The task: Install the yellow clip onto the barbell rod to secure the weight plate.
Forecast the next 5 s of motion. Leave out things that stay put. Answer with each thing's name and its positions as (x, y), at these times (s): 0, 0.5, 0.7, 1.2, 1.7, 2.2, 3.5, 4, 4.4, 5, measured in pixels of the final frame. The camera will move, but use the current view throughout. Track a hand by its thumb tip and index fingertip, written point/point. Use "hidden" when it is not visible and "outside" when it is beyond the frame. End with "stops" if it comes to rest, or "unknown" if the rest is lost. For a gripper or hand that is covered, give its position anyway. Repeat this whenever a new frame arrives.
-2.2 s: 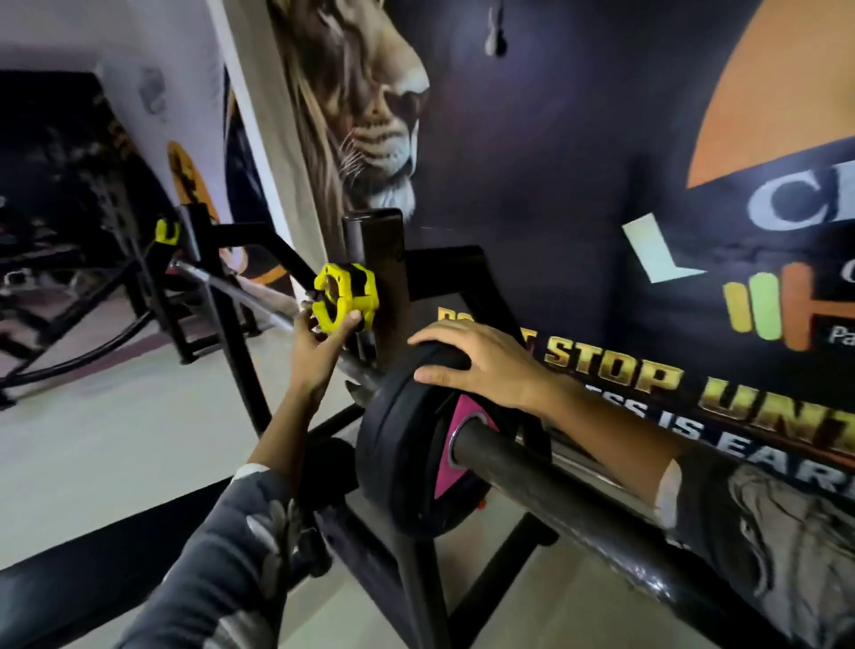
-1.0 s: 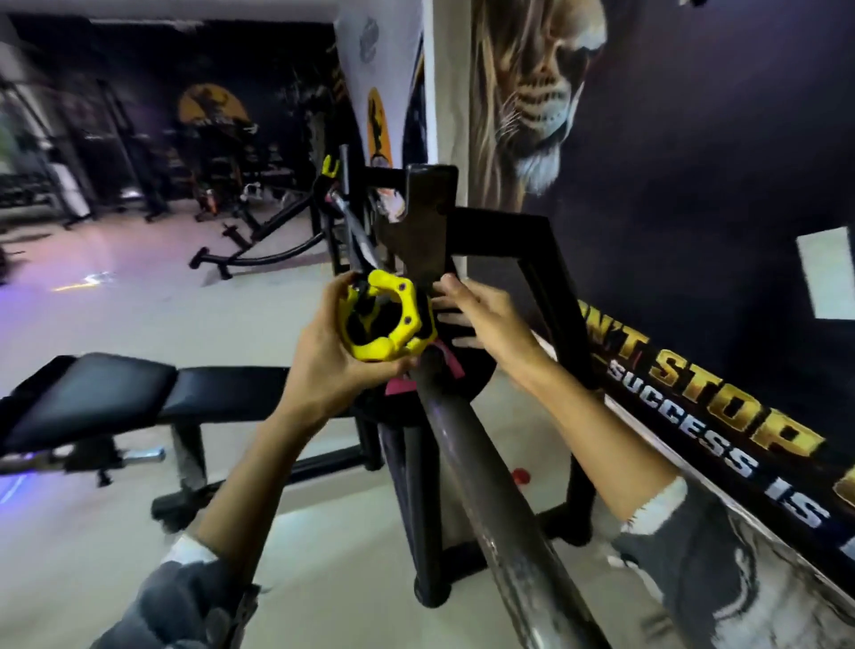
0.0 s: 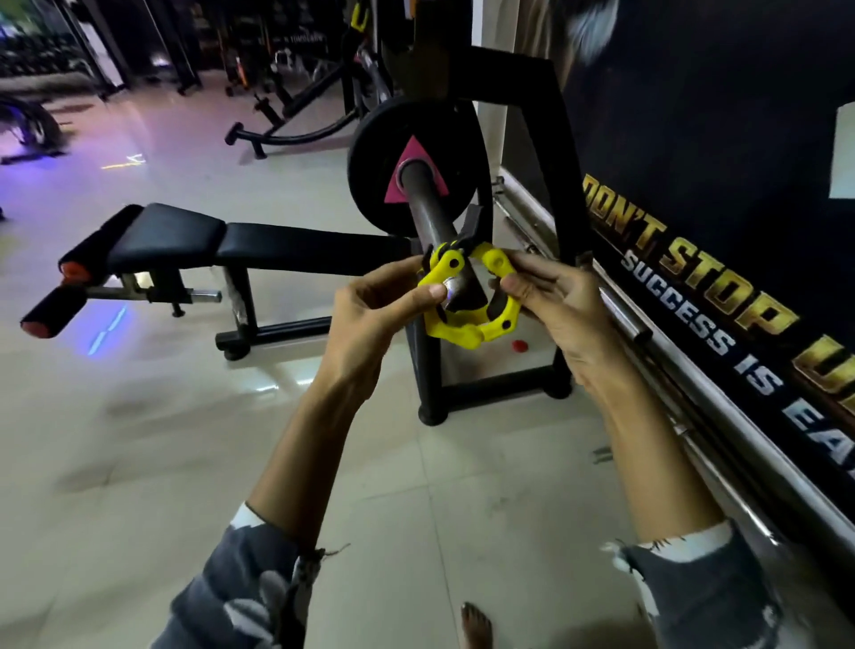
yellow barbell clip: (469, 294) (454, 276) (438, 235) (420, 175) (431, 172) (418, 175) (414, 177) (414, 177) hidden hidden
left hand: (444, 292)/(437, 261) (433, 283)/(420, 249) (421, 236)/(410, 217) (406, 171)/(400, 174) (431, 128)/(401, 166) (402, 152)/(400, 178) (438, 280)/(424, 268) (306, 463)/(292, 444) (41, 587)/(29, 581) outside
right hand: (499, 283)/(500, 240) (482, 288)/(482, 257) (466, 247)/(467, 225) (442, 185)/(444, 180) (443, 185)/(441, 177) (430, 176)/(442, 106) (483, 286)/(483, 271) (351, 453)/(354, 434) (73, 564)/(95, 548) outside

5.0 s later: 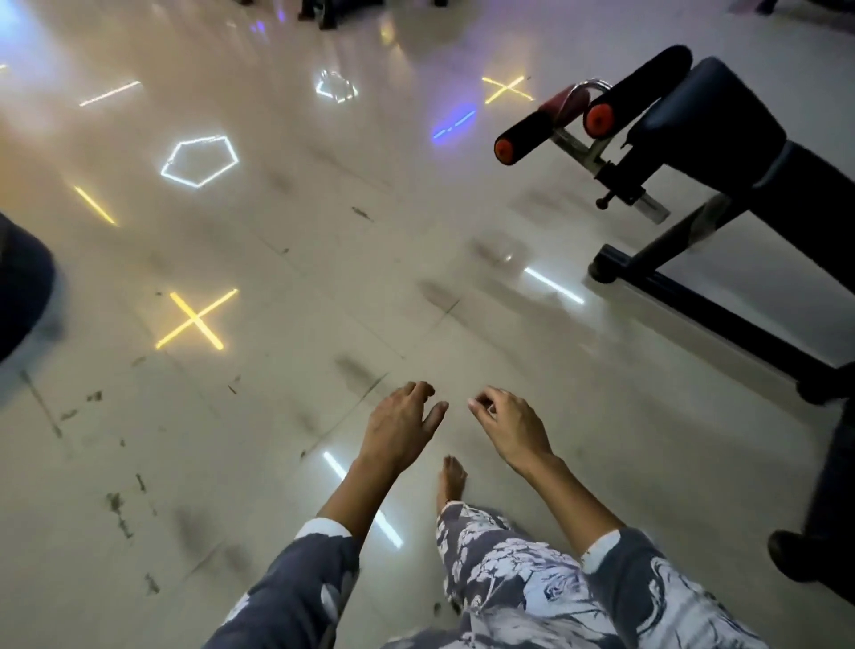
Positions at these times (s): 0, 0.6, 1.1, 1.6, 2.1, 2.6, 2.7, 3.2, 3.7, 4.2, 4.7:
left hand: (445, 400)/(432, 392) (380, 158)/(372, 164) (410, 61)/(407, 65) outside/(469, 4) outside outside outside outside outside outside outside
right hand: (470, 400)/(476, 408) (397, 161)/(405, 174) (423, 68)/(428, 79) outside/(490, 11) outside outside outside outside outside outside outside

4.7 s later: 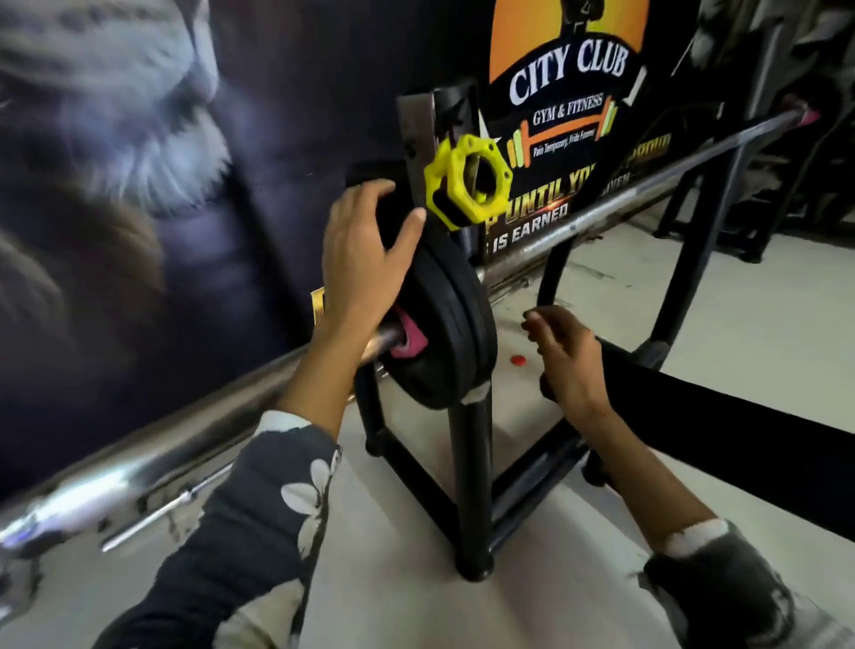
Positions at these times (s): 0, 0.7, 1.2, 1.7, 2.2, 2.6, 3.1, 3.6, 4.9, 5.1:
yellow barbell clip: (469, 181) (472, 178) (563, 282) (601, 513) outside outside outside (171, 450) (364, 327) (364, 326)
left hand: (415, 216)/(394, 198) (419, 212)/(417, 200) (481, 276)/(460, 244) (542, 511)/(556, 475) outside outside outside (137, 438)/(179, 394) (350, 322)/(377, 212) (349, 322)/(379, 213)
right hand: (529, 313)/(520, 315) (507, 148)/(480, 151) (610, 270)/(578, 264) (664, 542)/(646, 485) outside outside outside/(21, 567) (127, 502)/(185, 475) (355, 296)/(379, 339) (375, 293)/(365, 326)

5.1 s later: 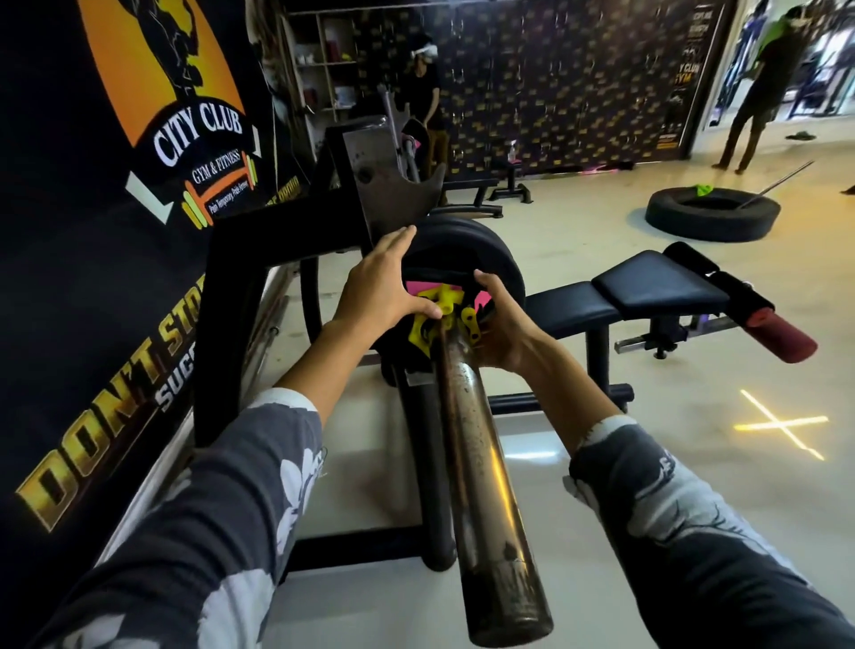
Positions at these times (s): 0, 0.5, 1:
right hand: (470, 270)/(437, 319) (482, 312)/(460, 326) (480, 320)/(464, 329)

